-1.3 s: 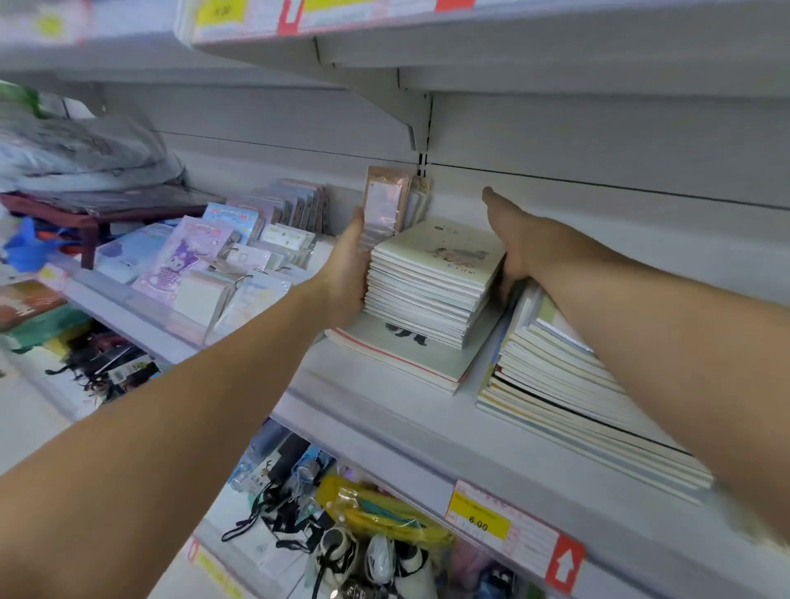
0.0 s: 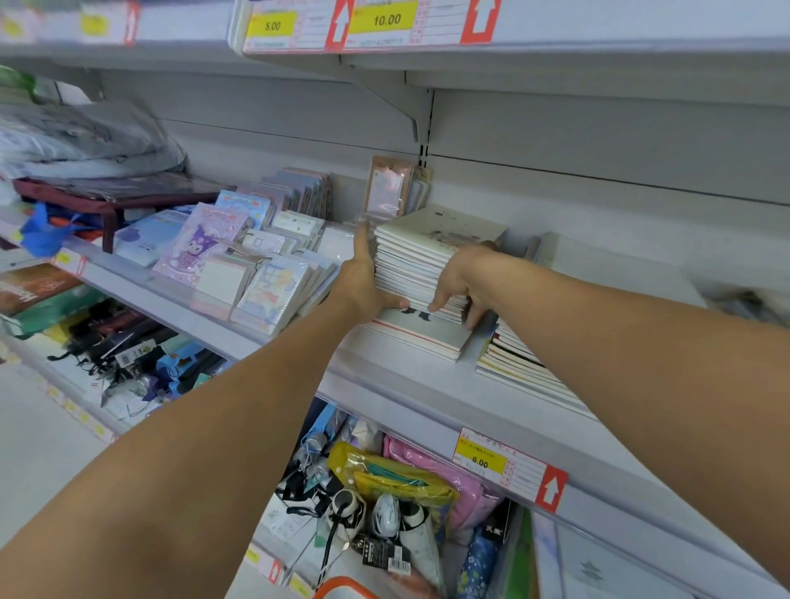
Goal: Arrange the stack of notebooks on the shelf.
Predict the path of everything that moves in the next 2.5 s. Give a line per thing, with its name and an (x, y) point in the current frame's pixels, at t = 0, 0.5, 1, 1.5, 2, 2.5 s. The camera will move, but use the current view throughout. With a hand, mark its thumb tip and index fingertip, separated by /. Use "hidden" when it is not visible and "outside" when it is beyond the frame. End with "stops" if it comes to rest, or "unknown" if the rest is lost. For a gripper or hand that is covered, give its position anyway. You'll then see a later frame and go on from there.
left hand: (407, 304)/(366, 223) (409, 304)/(386, 243) (411, 302)/(386, 246) (386, 229)/(392, 245) (401, 243)/(400, 236) (398, 242)/(393, 226)

